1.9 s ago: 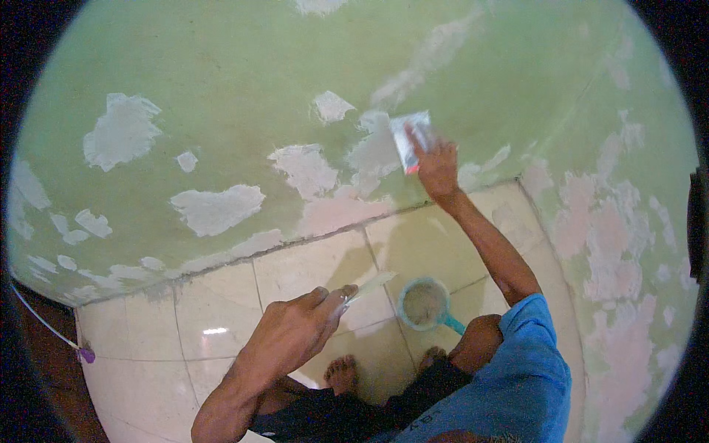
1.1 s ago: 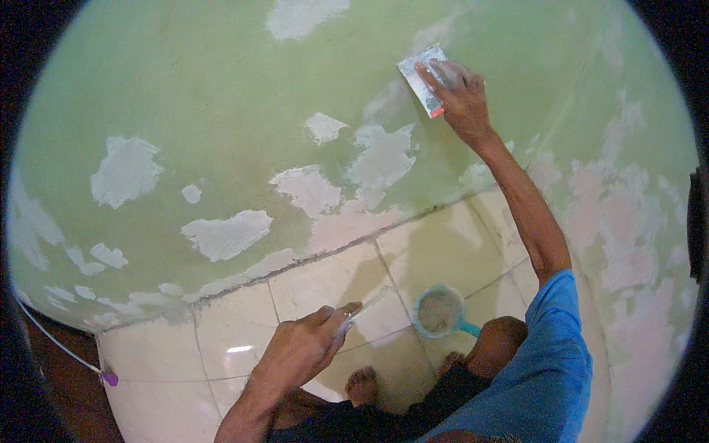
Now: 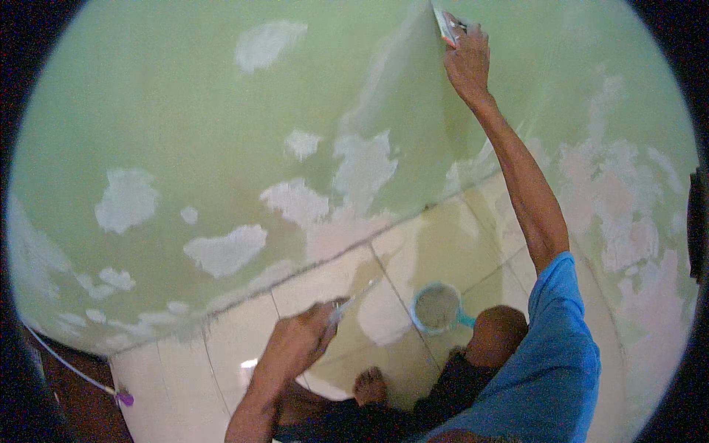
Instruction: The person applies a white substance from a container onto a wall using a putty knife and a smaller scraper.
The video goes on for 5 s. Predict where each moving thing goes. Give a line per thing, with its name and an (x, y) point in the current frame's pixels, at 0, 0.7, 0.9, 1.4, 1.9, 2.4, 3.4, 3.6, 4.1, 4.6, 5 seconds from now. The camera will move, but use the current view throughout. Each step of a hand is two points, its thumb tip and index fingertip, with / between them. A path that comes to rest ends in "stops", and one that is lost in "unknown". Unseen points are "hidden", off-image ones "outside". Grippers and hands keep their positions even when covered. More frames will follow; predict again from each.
putty knife with teal handle: (345, 307) (348, 309) (350, 318) (330, 271) (311, 278) (393, 311) (275, 307) (270, 304) (254, 290) (242, 286) (239, 289)
small flat scraper with red edge: (448, 25) (413, 255) (401, 286) (412, 245) (402, 164) (354, 207) (322, 218) (299, 210) (279, 221) (318, 228) (325, 235)
left hand: (334, 327)/(339, 302) (341, 309)/(347, 312) (352, 315)/(359, 313) (329, 293)/(330, 272) (303, 303)/(306, 276) (362, 338)/(382, 302) (264, 318)/(273, 301) (262, 314)/(267, 299) (243, 304)/(247, 302) (238, 300)/(239, 297) (234, 303)/(236, 300)
right hand: (442, 44)/(447, 20) (412, 274)/(395, 256) (413, 305)/(386, 295) (426, 249)/(417, 247) (413, 160)/(407, 158) (349, 216)/(354, 208) (311, 234)/(325, 201) (293, 223)/(309, 192) (278, 239)/(286, 207) (320, 236)/(317, 208) (327, 244)/(328, 217)

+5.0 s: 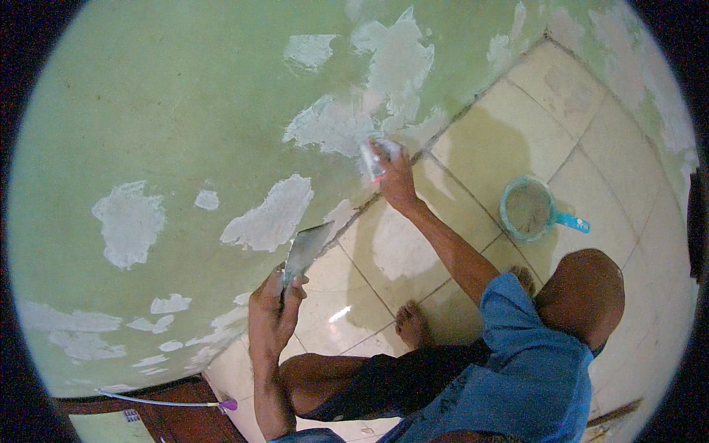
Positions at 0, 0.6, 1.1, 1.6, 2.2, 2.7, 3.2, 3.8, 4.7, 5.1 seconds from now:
putty knife with teal handle: (297, 261) (298, 258) (292, 255) (307, 238) (298, 245) (309, 246) (303, 238) (302, 246) (294, 244) (303, 260)
small flat scraper with red edge: (377, 158) (392, 115) (405, 106) (376, 152) (387, 175) (390, 144) (361, 140) (382, 155) (344, 178) (343, 228)
left hand: (297, 281)/(298, 276) (299, 278)/(299, 272) (288, 270)/(286, 275) (295, 235)/(308, 237) (288, 251)/(300, 244) (302, 272)/(304, 243) (297, 264)/(295, 238) (295, 266)/(293, 245) (293, 248)/(297, 251) (299, 257)/(310, 258)
right hand: (381, 168)/(373, 135) (376, 138)/(384, 101) (397, 127)/(407, 98) (381, 172)/(376, 164) (387, 187)/(378, 175) (409, 155)/(399, 142) (361, 156)/(368, 124) (378, 167)/(381, 132) (348, 196)/(343, 173) (367, 244)/(331, 227)

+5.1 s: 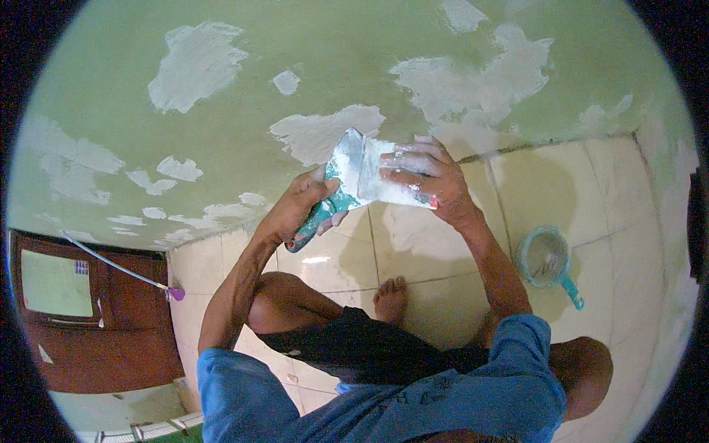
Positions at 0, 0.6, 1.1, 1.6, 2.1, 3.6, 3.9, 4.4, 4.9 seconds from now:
putty knife with teal handle: (339, 186) (350, 163) (351, 180) (335, 188) (346, 183) (411, 183) (497, 199) (527, 211) (521, 211)
small flat scraper with red edge: (395, 175) (411, 159) (502, 138) (488, 143) (465, 146) (553, 126) (560, 231) (532, 240) (528, 252)
left hand: (338, 181)/(345, 187) (328, 198)/(343, 169) (333, 200)/(349, 173) (320, 205)/(327, 187) (327, 200)/(337, 182) (409, 191)/(406, 190) (504, 222)/(499, 203) (531, 232)/(530, 215) (529, 234)/(525, 215)
right hand: (411, 200)/(383, 169) (428, 169)/(415, 154) (493, 146)/(496, 147) (479, 148)/(484, 148) (447, 152)/(470, 144) (559, 135)/(573, 145) (566, 240)/(568, 230) (529, 246)/(535, 244) (528, 265)/(531, 260)

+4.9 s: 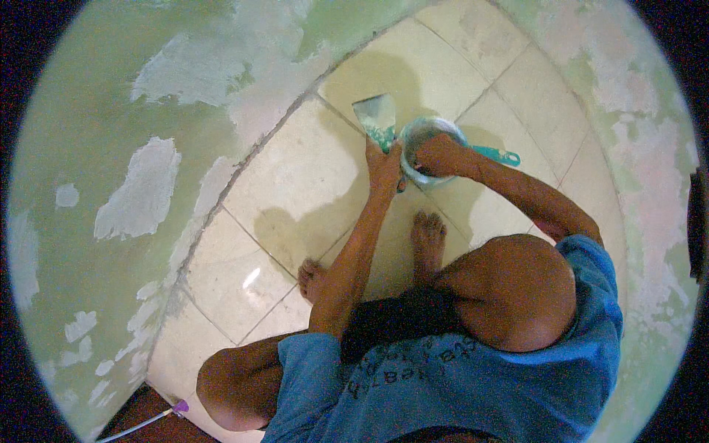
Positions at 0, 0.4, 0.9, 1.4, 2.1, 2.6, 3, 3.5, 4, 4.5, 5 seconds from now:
putty knife with teal handle: (379, 126) (369, 117) (382, 136) (396, 122) (258, 125) (116, 297) (132, 299) (121, 278) (127, 278) (129, 271) (132, 266)
small flat scraper with red edge: (414, 158) (462, 132) (446, 110) (478, 89) (432, 57) (292, 96) (253, 101) (252, 95) (219, 114) (207, 135) (211, 147)
left hand: (402, 142)/(386, 126) (363, 131)/(356, 124) (390, 128)/(395, 130) (384, 124)/(384, 123) (244, 137)/(244, 129) (113, 310)/(119, 296) (123, 311)/(129, 299) (113, 292)/(120, 278) (120, 288)/(120, 274) (120, 283)/(122, 269) (123, 281)/(125, 267)
right hand: (422, 170)/(422, 164) (460, 143)/(458, 137) (479, 135)/(447, 119) (476, 96)/(462, 75) (441, 70)/(433, 67) (298, 99)/(295, 93) (236, 116)/(251, 89) (240, 125)/(249, 86) (217, 133)/(230, 95) (211, 146)/(214, 111) (208, 169)/(211, 131)

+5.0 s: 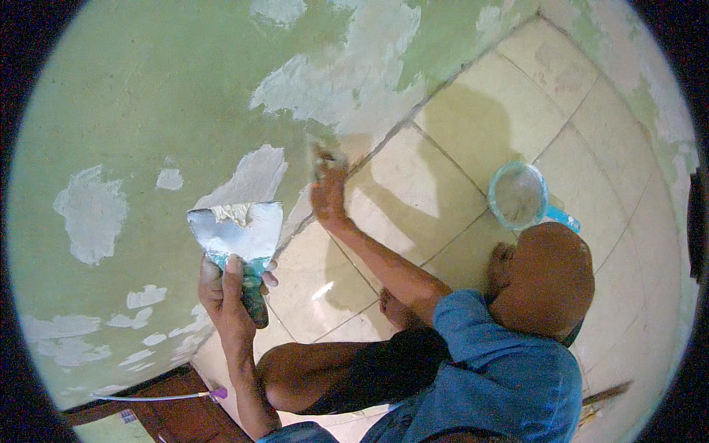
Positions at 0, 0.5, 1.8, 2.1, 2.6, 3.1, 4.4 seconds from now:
putty knife with teal handle: (241, 250) (240, 258) (238, 240) (214, 234) (229, 231) (236, 232) (228, 238)
small flat scraper with red edge: (320, 161) (344, 146) (272, 209) (354, 157) (330, 127) (347, 115) (282, 153)
left hand: (229, 262)/(232, 250) (231, 263)/(236, 252) (238, 238)/(247, 231) (210, 247)/(220, 240) (226, 241)/(234, 238) (232, 244)/(237, 239) (225, 250)/(231, 245)
right hand: (315, 179)/(321, 146) (335, 163)/(341, 130) (300, 215)/(263, 205) (356, 176)/(348, 162) (322, 146)/(338, 114) (336, 131)/(347, 108) (296, 165)/(302, 131)

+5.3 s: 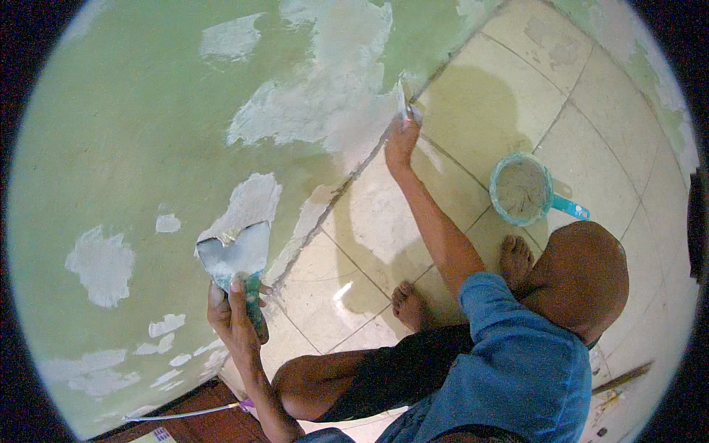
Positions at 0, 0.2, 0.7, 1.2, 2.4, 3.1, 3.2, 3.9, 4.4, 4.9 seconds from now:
putty knife with teal handle: (238, 267) (239, 270) (246, 267) (246, 269) (251, 269) (252, 268) (254, 268) (254, 274) (255, 261) (228, 239)
small flat scraper with red edge: (405, 103) (360, 124) (397, 102) (386, 107) (333, 150) (367, 110) (388, 97) (334, 103) (311, 182) (335, 212)
left hand: (236, 279)/(241, 274) (237, 280)/(241, 273) (241, 278)/(246, 272) (243, 282)/(249, 276) (246, 279)/(251, 273) (247, 280)/(252, 274) (251, 281)/(255, 275) (251, 287)/(257, 281) (245, 267)/(257, 260) (224, 268)/(230, 260)
right hand: (390, 119)/(403, 108) (349, 134)/(371, 111) (378, 111)/(383, 108) (369, 127)/(377, 100) (335, 154)/(337, 134) (352, 128)/(356, 116) (373, 113)/(376, 104) (328, 121)/(333, 105) (317, 194)/(296, 176) (345, 211)/(328, 209)

